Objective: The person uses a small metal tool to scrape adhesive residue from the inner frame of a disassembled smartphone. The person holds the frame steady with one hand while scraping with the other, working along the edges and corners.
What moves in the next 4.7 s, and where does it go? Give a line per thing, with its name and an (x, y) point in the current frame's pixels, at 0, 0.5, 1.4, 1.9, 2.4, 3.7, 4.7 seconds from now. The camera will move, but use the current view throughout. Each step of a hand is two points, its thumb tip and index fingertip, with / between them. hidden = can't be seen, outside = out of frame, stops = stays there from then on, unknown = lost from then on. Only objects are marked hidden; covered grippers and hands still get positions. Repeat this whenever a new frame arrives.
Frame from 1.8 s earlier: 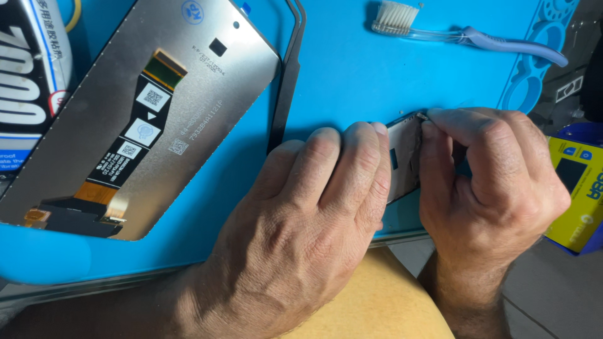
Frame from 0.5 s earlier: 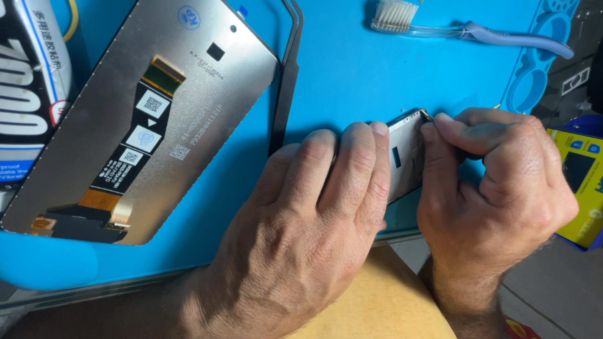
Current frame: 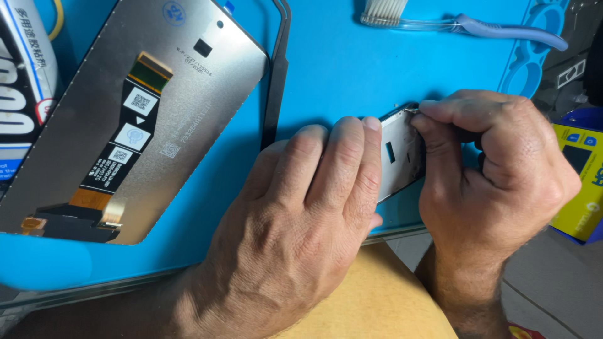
small metal scraping tool: (413, 110) (424, 112) (426, 174) (428, 213) (431, 210) (450, 147) (406, 109)
smartphone inner frame: (354, 171) (356, 170) (376, 205) (388, 225) (381, 224) (361, 196) (340, 180)
left hand: (378, 215)/(371, 120) (382, 205)/(371, 121) (378, 134)/(392, 161) (427, 107)/(425, 114) (411, 106)/(422, 90) (372, 259)/(376, 213) (358, 222)/(339, 144)
right hand: (428, 93)/(435, 116) (429, 102)/(443, 129) (428, 191)/(428, 199) (446, 200)/(441, 208) (446, 200)/(445, 212) (463, 140)/(472, 154) (423, 97)/(426, 110)

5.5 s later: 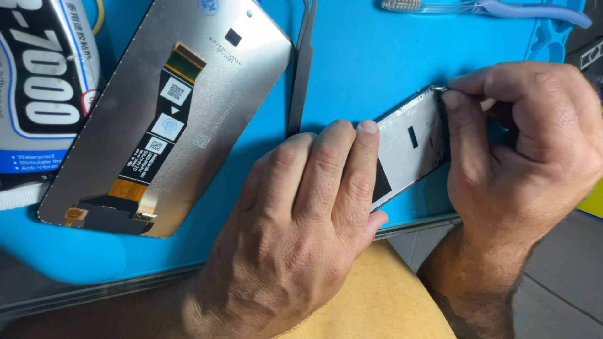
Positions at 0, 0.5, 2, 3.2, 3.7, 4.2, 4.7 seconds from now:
small metal scraping tool: (440, 89) (440, 91) (454, 98) (436, 92) (441, 96) (435, 95) (433, 97)
right hand: (459, 77)/(465, 88) (467, 66)/(466, 88) (473, 84)/(481, 98) (458, 77)/(471, 94) (452, 81)/(471, 100) stops

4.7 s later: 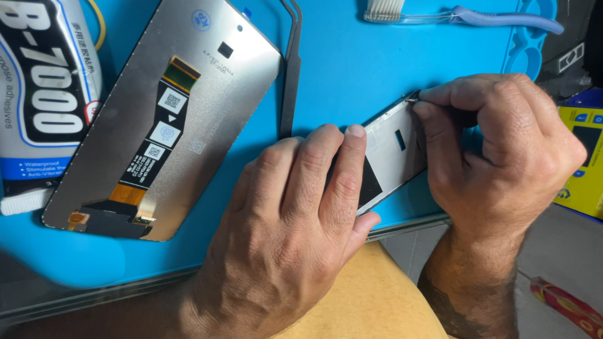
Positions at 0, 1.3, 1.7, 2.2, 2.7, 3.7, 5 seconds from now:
small metal scraping tool: (413, 100) (420, 171) (431, 177) (442, 186) (438, 184) (431, 109) (428, 112)
smartphone inner frame: (358, 169) (364, 177) (395, 195) (395, 208) (382, 205) (361, 171) (363, 163)
left hand: (377, 209)/(357, 130) (388, 226)/(360, 134) (373, 106)/(395, 125) (411, 87)/(412, 98) (407, 106)/(420, 101) (393, 216)/(369, 127) (396, 201)/(365, 118)
right hand: (430, 85)/(444, 103) (439, 156)/(441, 164) (452, 165)/(450, 175) (459, 174)/(462, 183) (451, 175)/(459, 182) (445, 104)/(457, 125) (443, 108)/(456, 127)

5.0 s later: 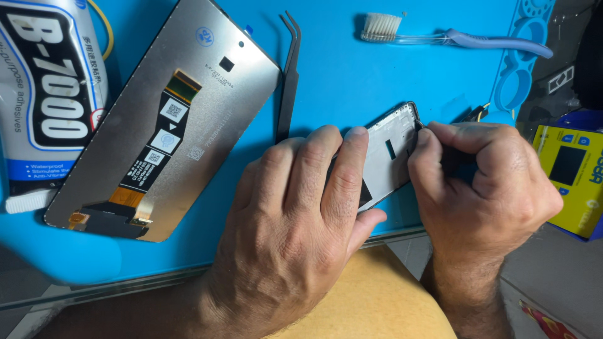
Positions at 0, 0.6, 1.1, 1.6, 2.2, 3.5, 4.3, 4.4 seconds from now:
small metal scraping tool: (422, 126) (425, 123) (424, 124) (424, 126) (445, 122) (417, 112) (419, 109) (420, 125)
right hand: (437, 123)/(448, 143) (440, 122)/(450, 141) (435, 123)/(448, 145) (436, 129)/(447, 147) (455, 121)/(465, 134) (435, 108)/(436, 137) (432, 115)/(438, 135) (430, 118)/(439, 141)

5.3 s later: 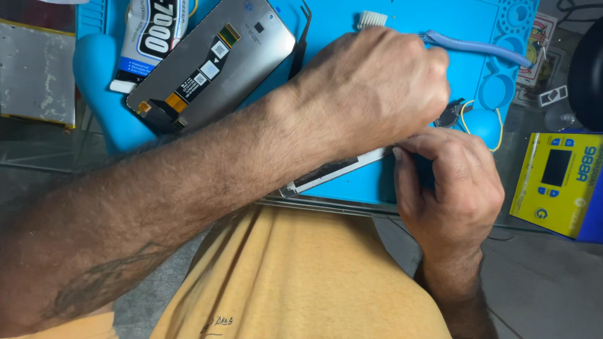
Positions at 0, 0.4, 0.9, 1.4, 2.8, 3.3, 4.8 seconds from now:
small metal scraping tool: (391, 147) (396, 147) (396, 148) (412, 147) (413, 106) (414, 107) (419, 103)
smartphone inner frame: (344, 159) (342, 153) (342, 151) (348, 151) (344, 130) stops
left hand: (414, 90)/(407, 101) (423, 89)/(410, 91) (414, 90)/(410, 94) (424, 77)/(431, 73) (359, 177)/(342, 97) (359, 171)/(343, 97) (361, 168)/(343, 96)
right hand: (406, 141)/(410, 147) (409, 144)/(412, 151) (410, 146)/(411, 152) (420, 144)/(424, 150) (425, 102)/(429, 113) (426, 104)/(427, 114) (430, 110)/(437, 116)

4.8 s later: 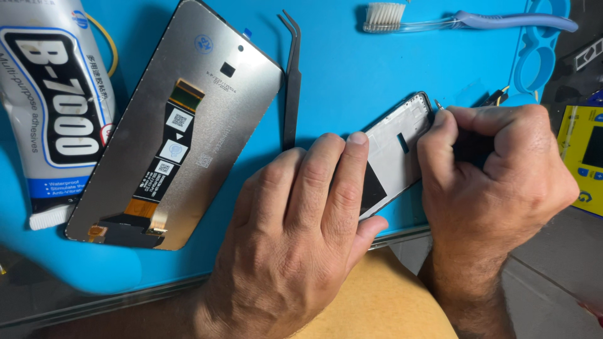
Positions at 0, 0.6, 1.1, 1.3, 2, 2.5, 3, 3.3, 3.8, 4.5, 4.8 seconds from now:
small metal scraping tool: (439, 105) (435, 117) (436, 113) (435, 112) (433, 114) (427, 165) (429, 192) (432, 197) (433, 196) (436, 194) (437, 193)
smartphone inner frame: (362, 171) (360, 172) (360, 170) (360, 170) (359, 172) (363, 180) (369, 215) (368, 216) (367, 208) stops
left hand: (389, 212)/(356, 139) (389, 213)/(354, 139) (391, 213)/(354, 139) (389, 213)/(355, 138) (389, 212)/(352, 139) (389, 237)/(354, 144) (417, 109)/(412, 128) (433, 90)/(412, 111) (424, 110)/(419, 113) (427, 110)/(435, 109) (426, 97)/(434, 89)
right hand: (452, 111)/(467, 124) (450, 116)/(466, 130) (451, 116)/(465, 128) (450, 114)/(463, 126) (450, 114)/(462, 125) (447, 153)/(451, 165) (448, 185)/(453, 196) (450, 191)/(454, 201) (450, 191)/(453, 200) (454, 189)/(456, 199) (454, 187)/(456, 198)

